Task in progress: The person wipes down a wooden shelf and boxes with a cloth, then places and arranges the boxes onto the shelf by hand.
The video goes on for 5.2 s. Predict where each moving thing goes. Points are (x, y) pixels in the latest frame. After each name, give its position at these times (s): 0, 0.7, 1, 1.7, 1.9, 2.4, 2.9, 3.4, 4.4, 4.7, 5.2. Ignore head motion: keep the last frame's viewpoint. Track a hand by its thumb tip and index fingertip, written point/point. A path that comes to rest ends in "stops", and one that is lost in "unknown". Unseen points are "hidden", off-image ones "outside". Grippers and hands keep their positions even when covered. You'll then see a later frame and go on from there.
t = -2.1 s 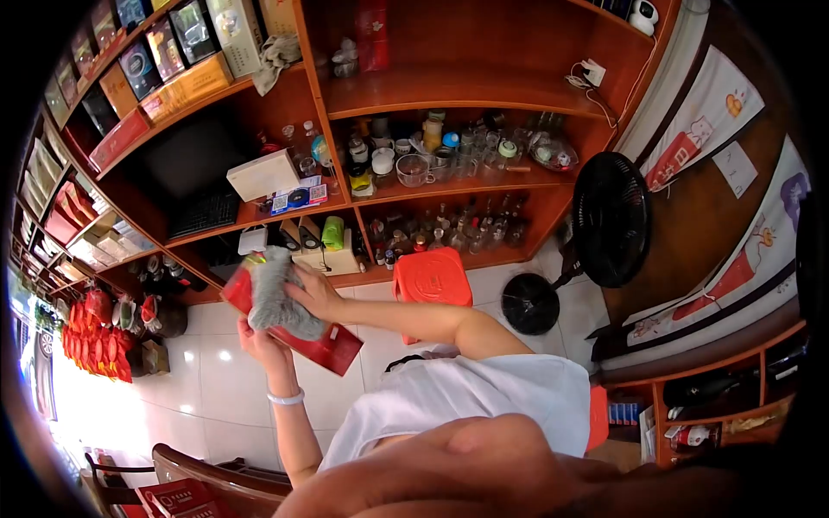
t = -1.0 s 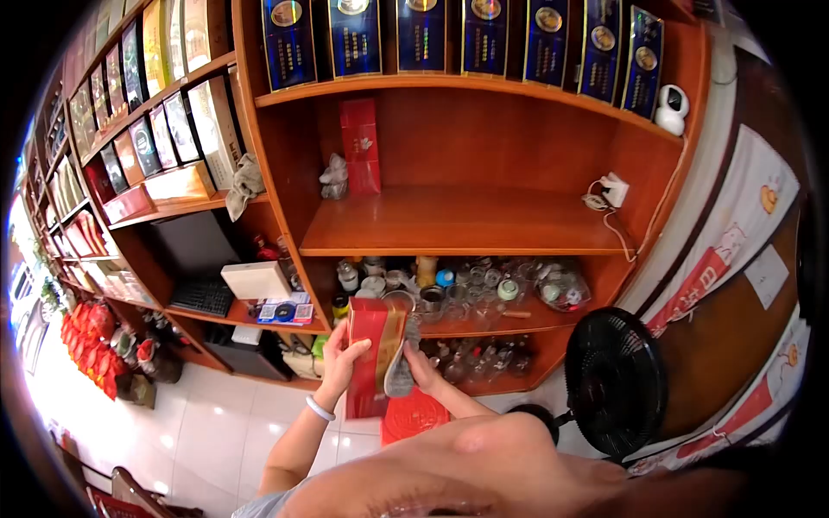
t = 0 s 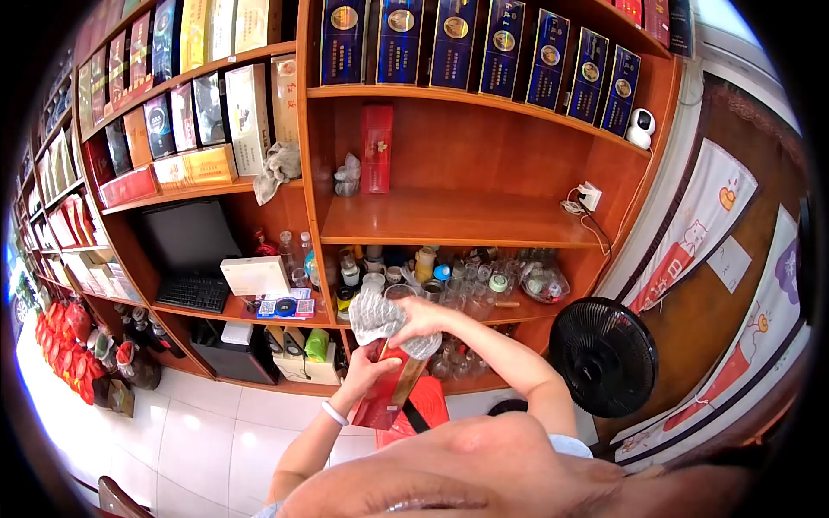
red and gold carton: (389, 383) (511, 305) (529, 237) (595, 197) stops
grey striped cloth: (386, 322) (476, 273) (482, 339) (523, 385) (521, 394) (519, 392) (494, 401) (462, 411) (276, 501) outside hidden
left hand: (399, 363)/(395, 346) (502, 308)/(499, 299) (529, 244)/(521, 236) (596, 200)/(592, 195) (598, 200)/(595, 194) (595, 199)/(591, 193) (576, 231)/(567, 220) (424, 383)/(421, 380) outside unknown
right hand: (396, 344)/(389, 317) (502, 273)/(482, 275) (505, 327)/(491, 329) (523, 389)/(523, 385) (518, 395)/(518, 392) (520, 394)/(525, 388) (517, 389)/(525, 379) (466, 420)/(481, 394) (271, 495)/(265, 493) outside unknown

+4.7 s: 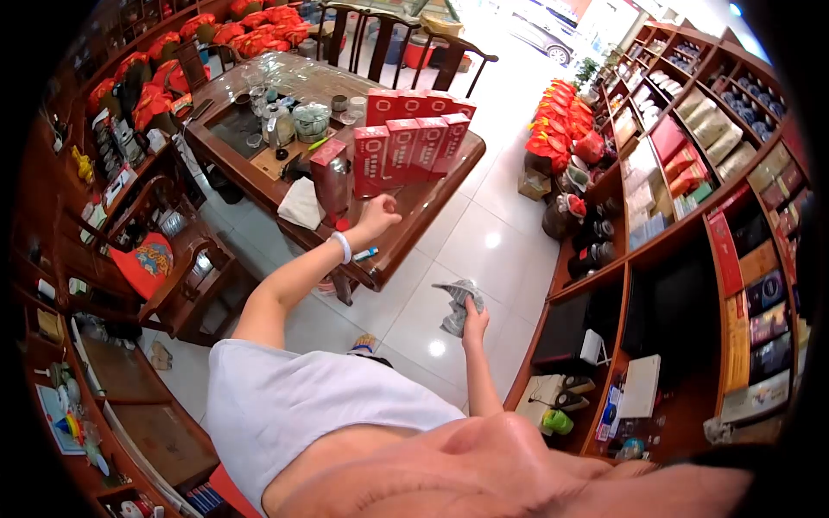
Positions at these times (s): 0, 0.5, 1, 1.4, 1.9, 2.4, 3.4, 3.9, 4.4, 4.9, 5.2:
grey striped cloth: (459, 306) (432, 166) (392, 121) (420, 114) (468, 113) (385, 218) (388, 220) (388, 220) (388, 220) hidden hidden
red Shuangxi carton: (449, 142) (449, 142) (449, 142) (449, 142) (449, 142) (449, 142) (521, 166) (563, 267) (587, 477) outside hidden
red Shuangxi carton: (426, 146) (426, 146) (426, 146) (426, 146) (426, 146) (426, 146) (481, 141) (529, 235) (596, 433) outside outside
left hand: (399, 217)/(394, 205) (373, 143)/(369, 116) (378, 152)/(371, 128) (415, 143)/(411, 118) (413, 141)/(416, 118) (416, 138)/(414, 117) (485, 119)/(479, 107) (557, 205)/(560, 196) (640, 427)/(648, 418) unknown
right hand: (467, 295)/(467, 294) (436, 168)/(444, 160) (406, 127)/(400, 117) (432, 123)/(426, 112) (474, 126)/(477, 112) (403, 207)/(406, 190) (543, 150)/(537, 149) (588, 260)/(591, 259) (603, 476)/(621, 478) unknown

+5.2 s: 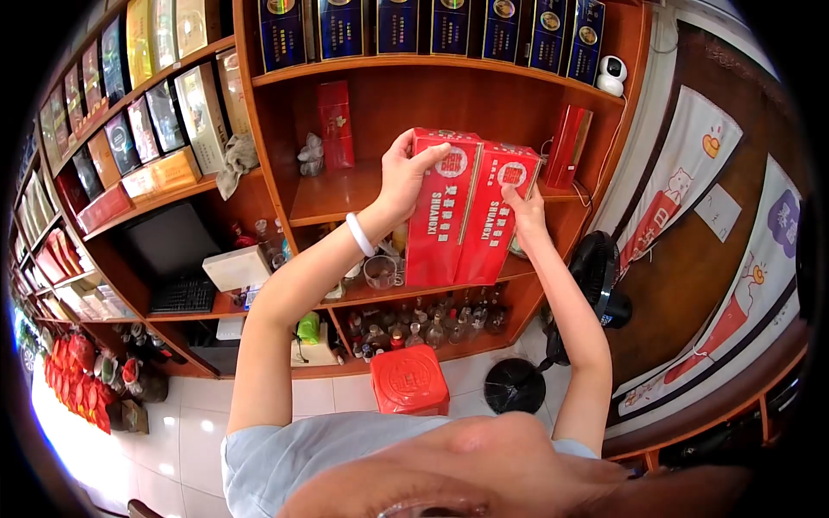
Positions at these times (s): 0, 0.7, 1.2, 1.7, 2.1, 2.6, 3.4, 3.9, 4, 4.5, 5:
red Shuangxi carton: (496, 215) (525, 148) (533, 139) stops
red Shuangxi carton: (440, 207) (485, 140) (506, 133) (496, 142) (490, 142) (493, 139) (483, 138) stops
left hand: (445, 147)/(437, 138) (493, 91)/(486, 87) (515, 93)/(505, 89) (505, 129)/(487, 118) (499, 173)/(486, 158) (501, 169)/(490, 154) (486, 174)/(475, 160) stops
right hand: (504, 183)/(510, 168) (532, 120)/(533, 115) (539, 116)/(538, 111) (525, 143)/(532, 133) (515, 171)/(526, 157) (530, 171)/(530, 161) (511, 174)/(539, 166) (512, 172)/(538, 166) (512, 172)/(538, 166) (512, 173)/(540, 166) (540, 179)/(563, 175)

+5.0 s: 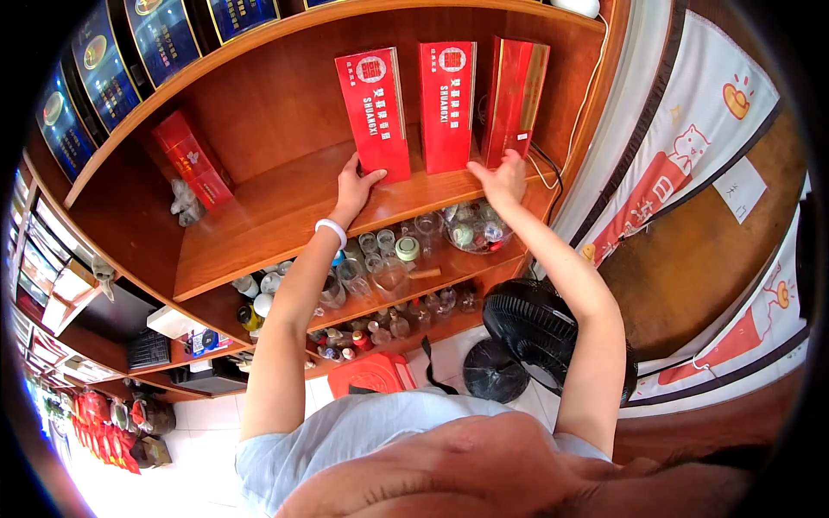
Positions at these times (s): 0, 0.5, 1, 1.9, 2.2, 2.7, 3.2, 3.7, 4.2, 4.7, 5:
left hand: (383, 172)/(370, 152) (385, 172)/(370, 152) (383, 171)/(369, 151) (342, 180)/(323, 167) (122, 302)/(111, 289) unknown
right hand: (470, 165)/(511, 150) (484, 148)/(537, 140) (485, 149)/(534, 140) (443, 194)/(442, 191) (706, 233)/(689, 144) unknown

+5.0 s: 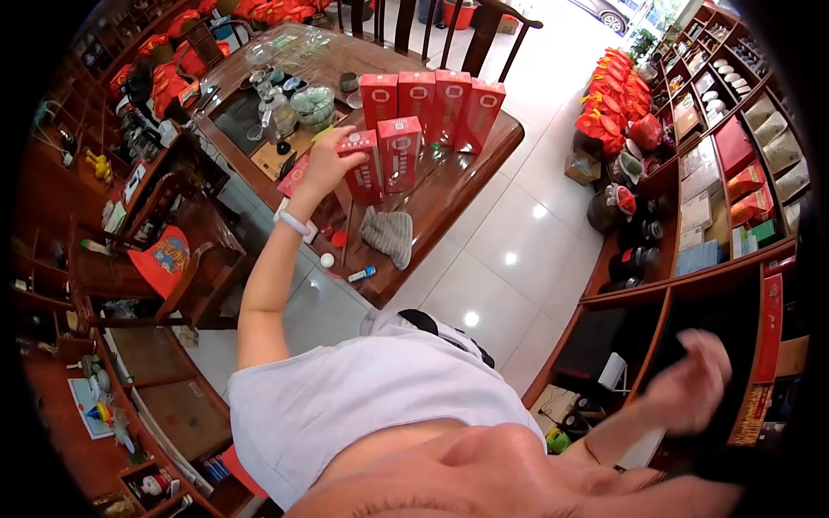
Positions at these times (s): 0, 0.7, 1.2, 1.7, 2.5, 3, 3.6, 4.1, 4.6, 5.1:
red Shuangxi carton: (399, 154) (401, 152) (449, 167) (533, 325) outside outside hidden hidden hidden hidden
red Shuangxi carton: (363, 167) (372, 172) (402, 172) (507, 279) outside outside hidden hidden outside outside
left hand: (361, 157)/(353, 128) (371, 163)/(359, 131) (413, 156)/(398, 139) (538, 280)/(548, 263) outside outside unknown
right hand: (686, 383)/(694, 352) (399, 160)/(410, 130) (448, 175)/(463, 162) (530, 335)/(552, 329) outside outside unknown

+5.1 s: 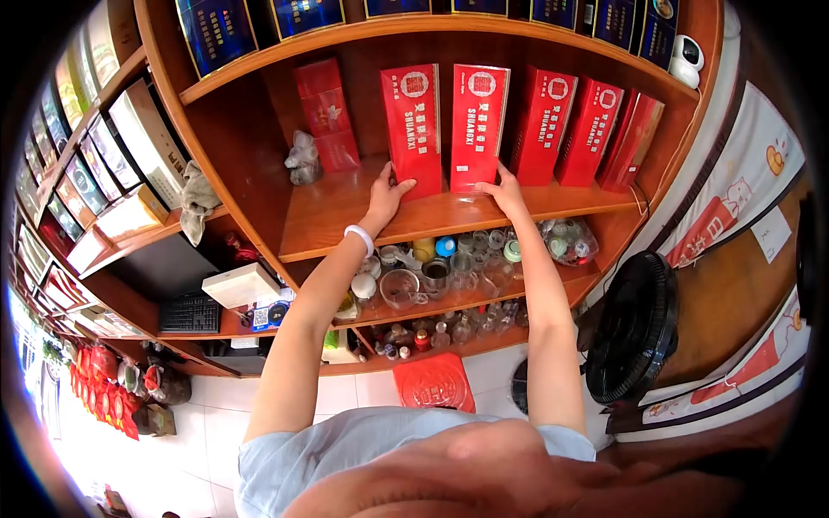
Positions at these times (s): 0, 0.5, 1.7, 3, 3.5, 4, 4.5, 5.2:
right hand: (476, 185)/(489, 155) (479, 178)/(510, 154) (463, 171)/(512, 157) stops

